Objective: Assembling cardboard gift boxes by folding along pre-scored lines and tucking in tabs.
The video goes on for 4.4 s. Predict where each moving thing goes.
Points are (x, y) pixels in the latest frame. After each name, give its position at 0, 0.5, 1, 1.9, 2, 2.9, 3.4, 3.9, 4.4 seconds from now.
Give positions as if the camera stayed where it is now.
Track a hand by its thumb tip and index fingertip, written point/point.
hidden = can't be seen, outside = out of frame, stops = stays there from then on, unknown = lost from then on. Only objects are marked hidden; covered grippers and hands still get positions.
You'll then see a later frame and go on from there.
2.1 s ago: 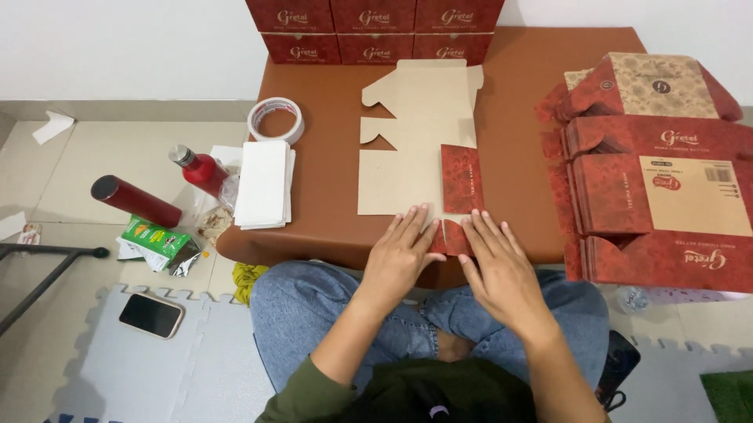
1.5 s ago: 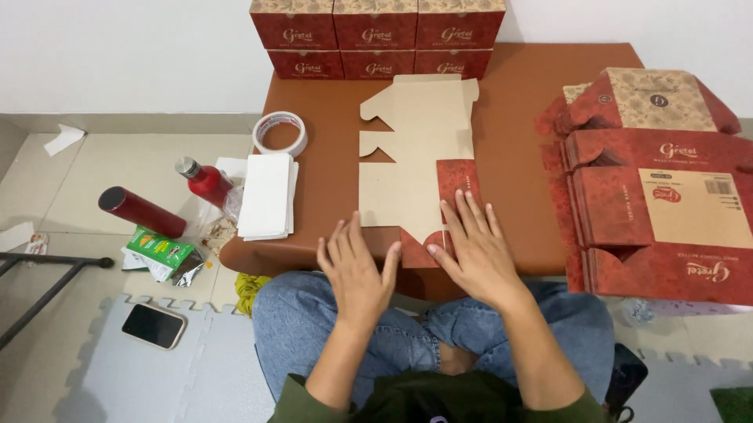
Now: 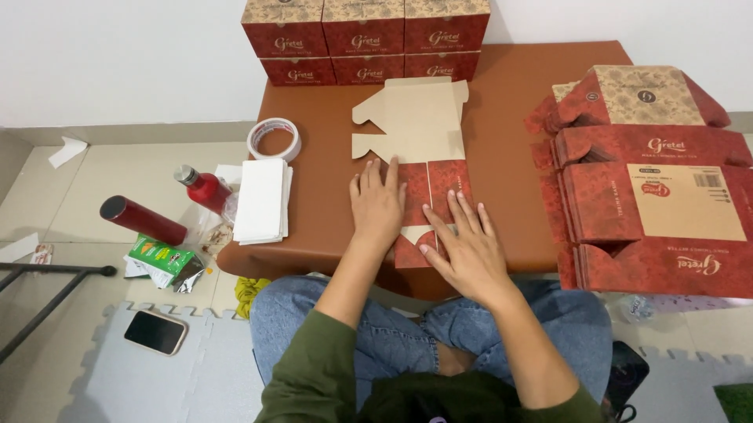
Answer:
red and tan cardboard gift box: (426, 172) (426, 171) (426, 170) (426, 173) (426, 174) (412, 204) (414, 195) (406, 191) (418, 190)
left hand: (404, 185)/(395, 159) (397, 183)/(403, 149) (399, 154)/(404, 144) (409, 122)/(403, 98) (408, 123)/(401, 100) (417, 228)/(415, 190) (432, 227)/(452, 217) (449, 230)/(454, 228) (447, 251)/(452, 255)
right hand: (424, 249)/(425, 208) (424, 247)/(425, 208) (424, 248)/(425, 209) (422, 248)/(423, 208) (423, 250)/(423, 210) (534, 262)/(553, 222) (507, 248)/(502, 245) (491, 247)/(469, 244) (544, 233)/(530, 215)

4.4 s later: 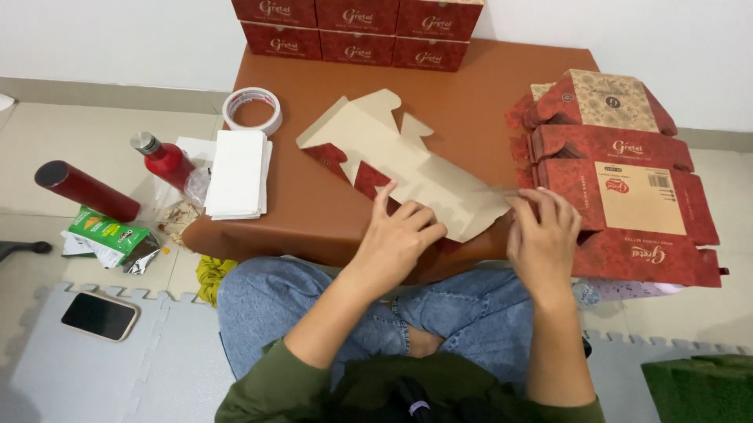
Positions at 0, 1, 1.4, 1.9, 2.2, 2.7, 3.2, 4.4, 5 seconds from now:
red and tan cardboard gift box: (406, 170) (405, 195) (394, 190) (411, 187) (422, 193) (428, 191) (428, 191) (415, 177) (431, 188)
left hand: (434, 230)/(438, 234) (366, 281)/(379, 268) (378, 271)/(389, 283) (372, 252)/(367, 255) (365, 248)/(362, 253) (384, 242)/(376, 235) (384, 238)/(370, 240) (395, 251)/(387, 217) (388, 218)/(407, 216)
right hand: (518, 218)/(508, 201) (444, 279)/(436, 245) (436, 254)/(427, 250) (402, 238)/(408, 238) (401, 241)/(403, 242) (432, 232)/(423, 223) (466, 231)/(478, 201) (446, 223)/(430, 222) (428, 255)/(427, 248)

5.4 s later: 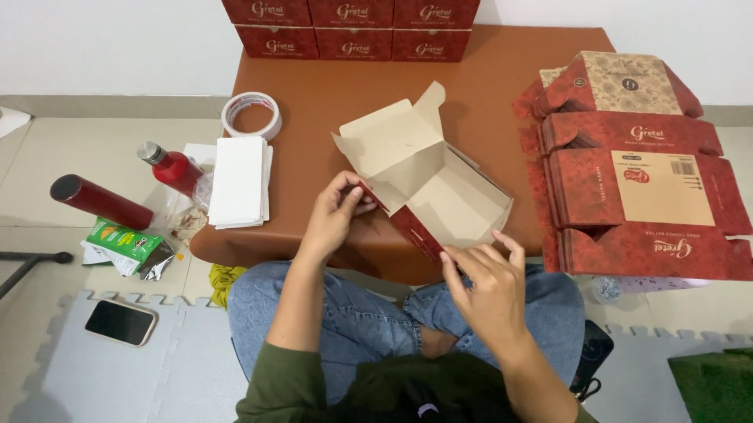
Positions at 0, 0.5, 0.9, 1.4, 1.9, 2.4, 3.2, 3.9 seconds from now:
white paper napkin: (238, 180) (238, 180) (238, 180) (237, 179) (228, 173) (409, 230) (437, 212) (435, 223)
left hand: (360, 187)/(369, 186) (403, 213)/(412, 211) (383, 205)/(401, 188) (270, 204)/(251, 198) (234, 192)/(234, 192) (365, 208)/(376, 194) (405, 180)/(414, 184) (419, 148)/(423, 150)
right hand: (443, 253)/(442, 251) (438, 245)/(439, 243) (404, 264)/(416, 220) (420, 251)/(415, 245) (413, 253)/(413, 235) (451, 212)/(452, 175) (457, 189)/(457, 201) (490, 109)/(524, 100)

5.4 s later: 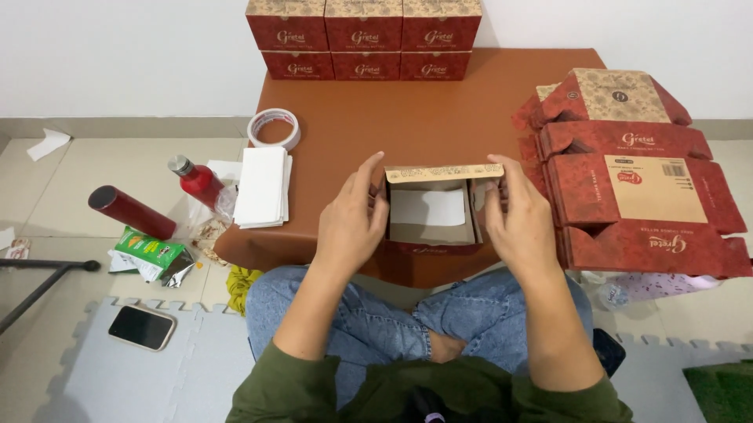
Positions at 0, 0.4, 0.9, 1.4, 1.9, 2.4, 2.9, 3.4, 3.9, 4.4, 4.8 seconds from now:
red and tan cardboard gift box: (433, 206) (434, 205) (433, 206) (432, 205) (430, 206) (430, 202) (428, 203) (434, 199) (451, 135) outside (285, 3)
left hand: (376, 199)/(379, 153) (382, 219)/(386, 174) (391, 239)/(391, 207) (389, 233)/(390, 222) (386, 234)/(388, 228) (389, 234)/(389, 228) (383, 235)/(386, 234) (387, 234)/(376, 205) (405, 176)/(400, 148) (284, 30)/outside (257, 22)/outside
right hand: (491, 188)/(487, 157) (475, 216)/(476, 179) (486, 226)/(478, 197) (488, 235)/(476, 217) (478, 244)/(470, 239) (479, 241)/(470, 239) (477, 244)/(469, 242) (468, 244)/(475, 233) (486, 181)/(501, 165) (370, 41)/(370, 2) (330, 29)/outside

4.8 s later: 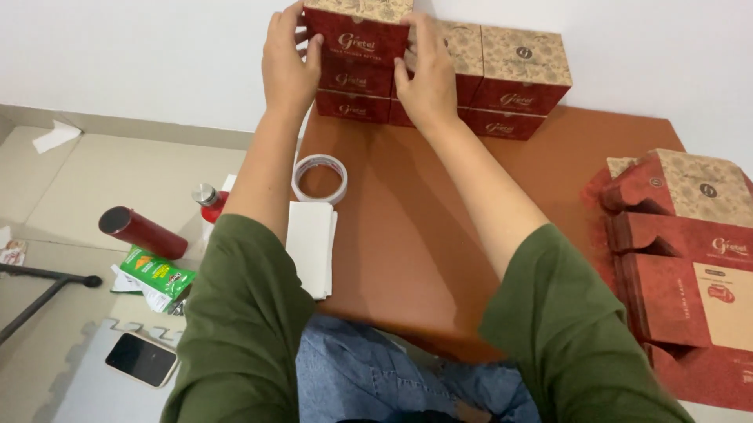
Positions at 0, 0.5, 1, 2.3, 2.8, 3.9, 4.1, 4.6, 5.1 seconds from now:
red and tan cardboard gift box: (358, 26) (358, 34) (383, 15) stops
flat red and tan cardboard box blank: (712, 268) (712, 268) (712, 268) (722, 266) (725, 252) outside (663, 199) (479, 250) (475, 248)
left hand: (316, 38)/(307, 3) (314, 37)/(308, 10) (384, 123)/(370, 69) (650, 361)/(642, 284) (635, 354)/(619, 279) (637, 362)/(617, 289) (595, 397)/(568, 301) (439, 364)/(423, 304) (454, 381)/(441, 319)
right hand: (402, 59)/(401, 22) (399, 59)/(411, 6) (424, 209)/(439, 152) (668, 371)/(673, 339) outside outside outside (498, 402)/(498, 355) (527, 366)/(538, 332)

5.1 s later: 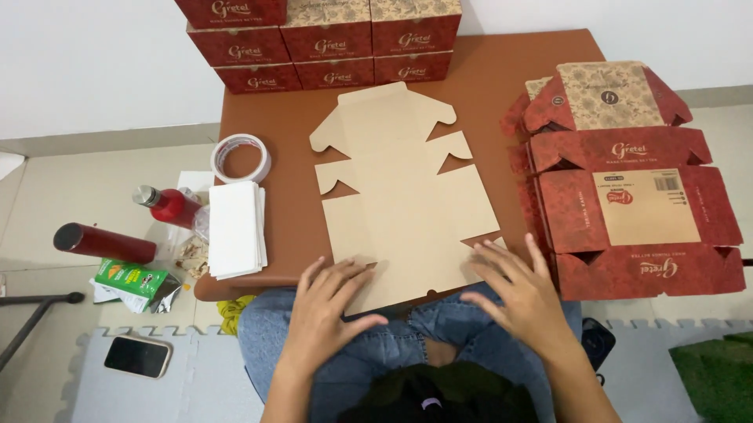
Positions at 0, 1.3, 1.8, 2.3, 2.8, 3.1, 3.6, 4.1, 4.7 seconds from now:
flat red and tan cardboard box blank: (402, 197) (412, 179) (413, 181) (411, 180) (411, 222) (416, 204) (414, 203) (413, 204) (396, 212)
left hand: (391, 324)/(372, 271) (355, 233)/(356, 222) (352, 233)/(359, 223) (387, 260)/(365, 215) (340, 295)/(351, 282) (348, 222)/(336, 213) (345, 221)/(333, 205) (346, 222)/(332, 205) (350, 158)/(350, 142)
right hand: (462, 299)/(470, 266) (369, 269)/(378, 222) (396, 263)/(413, 218) (419, 248)/(433, 206) (504, 307)/(482, 276) (477, 226)/(512, 192) (392, 225)/(396, 189) (417, 219)/(423, 184) (436, 264)/(438, 241)

